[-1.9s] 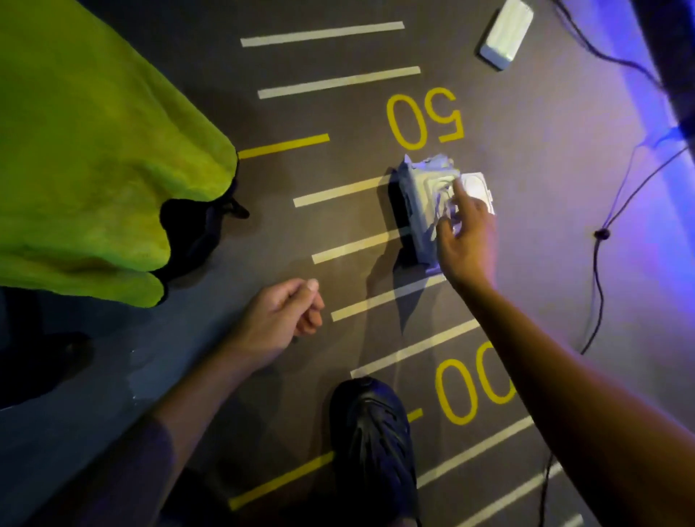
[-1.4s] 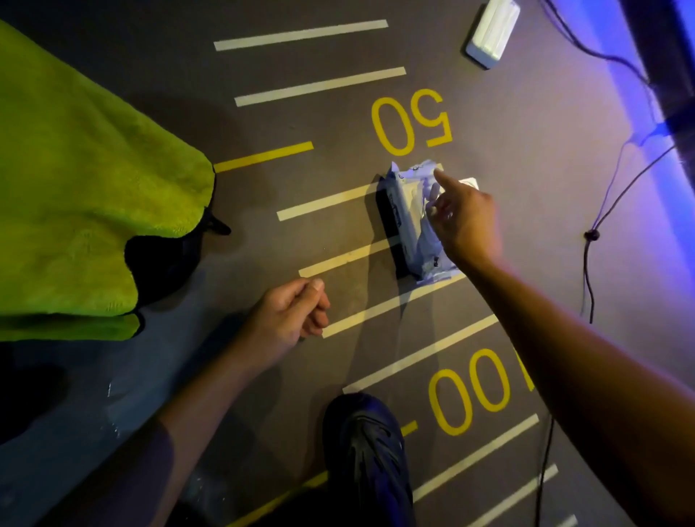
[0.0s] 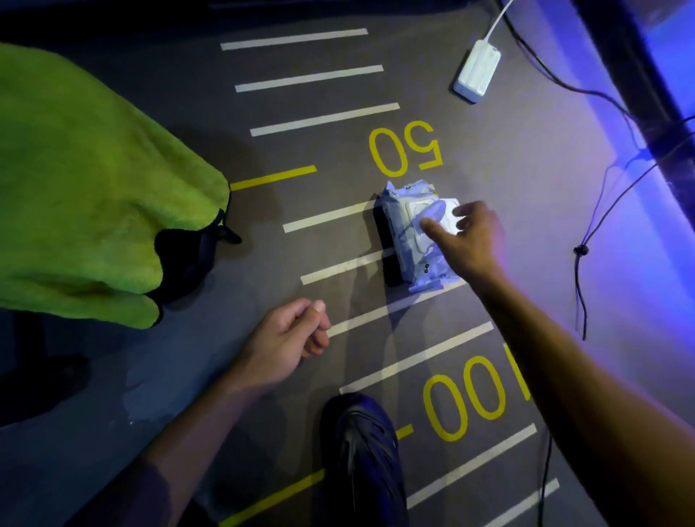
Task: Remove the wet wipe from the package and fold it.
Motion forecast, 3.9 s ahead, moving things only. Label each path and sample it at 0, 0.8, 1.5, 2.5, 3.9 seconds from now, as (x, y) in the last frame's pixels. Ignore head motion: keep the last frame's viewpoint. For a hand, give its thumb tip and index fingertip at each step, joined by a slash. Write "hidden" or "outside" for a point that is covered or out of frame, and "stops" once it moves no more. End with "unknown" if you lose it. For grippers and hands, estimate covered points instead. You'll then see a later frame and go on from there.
white wet wipe: (432, 214) (460, 219) (316, 436) (168, 509) (136, 485)
left hand: (324, 300)/(326, 329) (318, 371)/(330, 393) (277, 516)/(267, 360) outside/(94, 483) outside/(161, 437)
right hand: (425, 221)/(452, 214) (484, 196)/(480, 206) (286, 372)/(291, 398) (213, 469)/(188, 430) (126, 466)/(129, 448)

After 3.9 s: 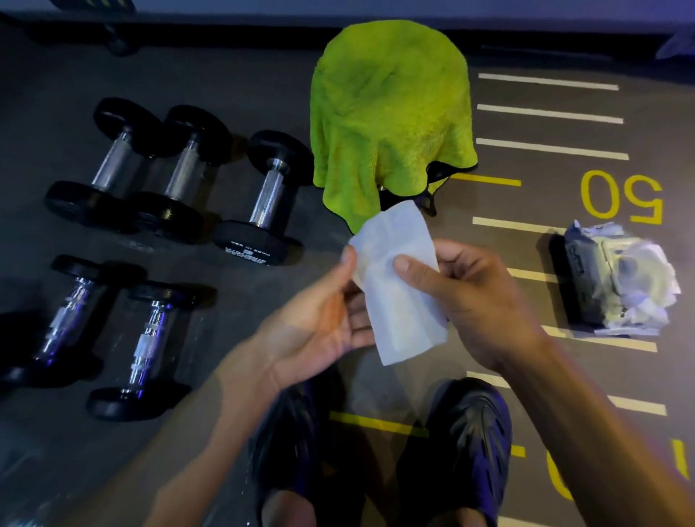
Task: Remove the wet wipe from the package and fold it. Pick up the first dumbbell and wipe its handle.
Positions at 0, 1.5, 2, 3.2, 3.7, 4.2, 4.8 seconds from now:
white wet wipe: (399, 281) outside (343, 75) (512, 4) outside outside (353, 12)
black dumbbell with chrome handle: (267, 199) (267, 199) (267, 199) outside outside outside outside
left hand: (371, 256)/(404, 273) outside (259, 160)/(254, 168) outside outside outside outside
right hand: (401, 265)/(392, 265) outside (348, 55)/(346, 66) outside/(513, 18) outside outside/(410, 11) (375, 33)/(351, 40)

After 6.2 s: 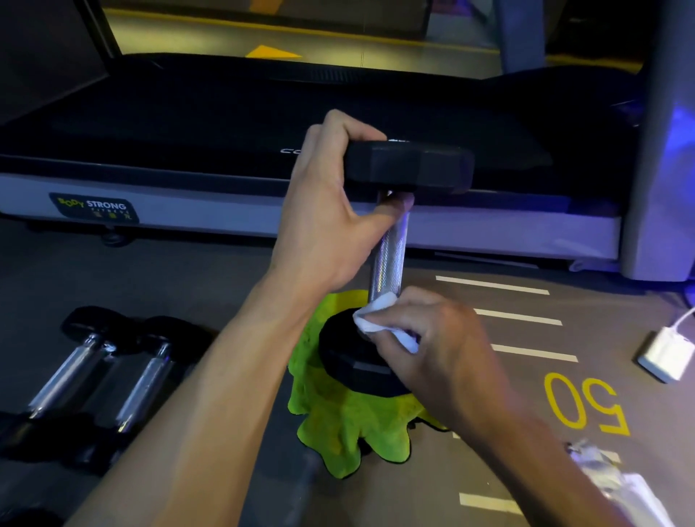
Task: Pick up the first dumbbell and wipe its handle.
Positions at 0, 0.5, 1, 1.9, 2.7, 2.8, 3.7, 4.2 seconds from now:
white wet wipe: (382, 321) (388, 274) (392, 255) (394, 224) (397, 238) (396, 256) (383, 324) (380, 336)
left hand: (406, 196)/(377, 149) (406, 197)/(376, 150) (409, 149)/(391, 147) (365, 123)/(388, 147) (366, 126)/(387, 148) (364, 129)/(388, 150) (371, 129)/(389, 152) (444, 166)/(395, 154)
right hand: (372, 330)/(356, 329) (382, 281)/(368, 271) (391, 265)/(377, 251) (407, 232)/(403, 198) (415, 270)/(387, 231) (417, 272)/(388, 242) (409, 326)/(375, 333) (403, 343)/(378, 358)

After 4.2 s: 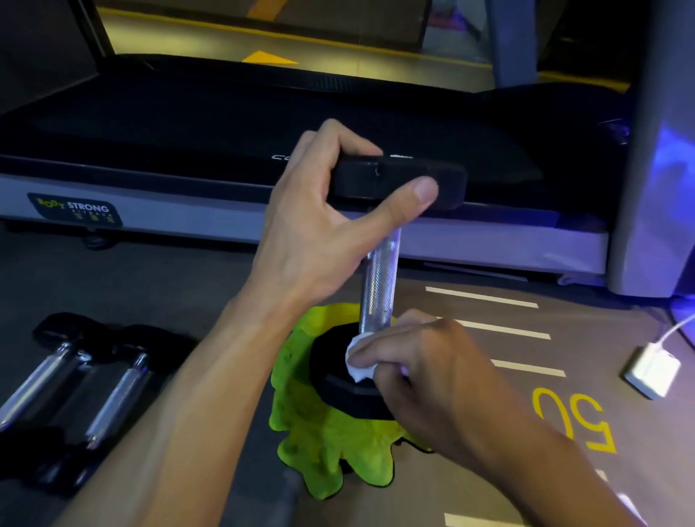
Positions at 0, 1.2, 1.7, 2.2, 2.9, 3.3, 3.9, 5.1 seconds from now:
white wet wipe: (362, 356) (389, 343) (342, 352) (369, 272) (377, 266) (361, 233) (356, 241) (332, 357)
black dumbbell with chrome handle: (380, 278) (366, 282) (367, 280) (357, 275) (363, 273) (362, 273) (357, 276) (357, 279)
left hand: (428, 183)/(379, 168) (390, 181)/(360, 171) (389, 173)/(390, 152) (364, 163)/(363, 156) (373, 163)/(376, 153) (370, 160)/(374, 151) (365, 162)/(365, 153) (396, 180)/(355, 168)
right hand: (385, 364)/(359, 379) (402, 359)/(365, 364) (357, 362)/(318, 357) (364, 279)/(356, 263) (377, 268)/(360, 254) (390, 266)/(366, 220) (379, 275)/(358, 234) (357, 361)/(316, 371)

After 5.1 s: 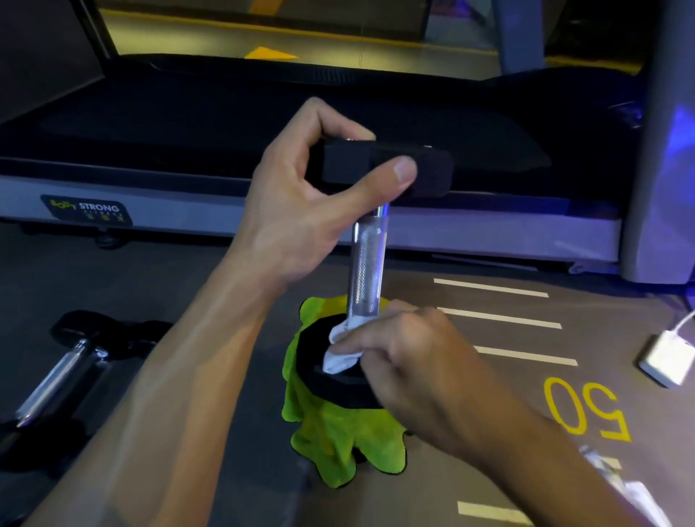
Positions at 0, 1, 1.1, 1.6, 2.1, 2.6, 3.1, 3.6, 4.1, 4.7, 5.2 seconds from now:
white wet wipe: (344, 346) (349, 240) (341, 307) (362, 219) (340, 239) (345, 311) (367, 333) (338, 307) (340, 256) (342, 244) (341, 227)
black dumbbell with chrome handle: (367, 267) (351, 267) (350, 265) (352, 268) (344, 264) (340, 268) (341, 267) (339, 263) stops
left hand: (404, 166)/(363, 156) (368, 158)/(342, 148) (366, 157)/(339, 151) (371, 156)/(345, 147) (345, 151)/(323, 143) (342, 157)/(322, 147) (340, 154)/(322, 143) (333, 150)/(317, 142) (340, 153)/(321, 145) (318, 148)/(303, 144) (327, 150)/(311, 144)
right hand: (369, 349)/(328, 360) (363, 258)/(344, 245) (357, 323)/(328, 312) (372, 272)/(369, 213) (352, 280)/(345, 228) (368, 332)/(348, 332) (377, 342)/(373, 358) (332, 321)/(341, 321) (339, 258)/(341, 257) (337, 260)/(339, 227) (362, 238)/(348, 213)

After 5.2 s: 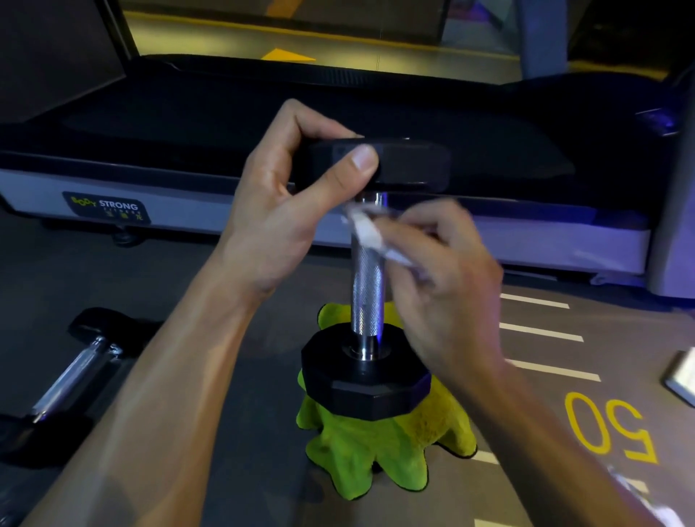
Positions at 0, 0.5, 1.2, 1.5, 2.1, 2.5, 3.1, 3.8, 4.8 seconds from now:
white wet wipe: (371, 234) (360, 229) (349, 307) (344, 345) (340, 360) (393, 350) (438, 274) (358, 239) (372, 351)
left hand: (368, 154)/(350, 148) (351, 155)/(334, 149) (352, 158)/(335, 149) (354, 150)/(337, 146) (355, 158)/(335, 146) (339, 165)/(332, 149) (331, 159)/(329, 146) (329, 154)/(321, 145) (331, 156)/(321, 149)
right hand: (393, 246)/(380, 220) (389, 256)/(365, 221) (383, 313)/(353, 303) (390, 362)/(360, 376) (388, 362)/(365, 381) (413, 353)/(402, 369) (463, 277)/(441, 274) (379, 267)/(356, 248) (394, 346)/(381, 360)

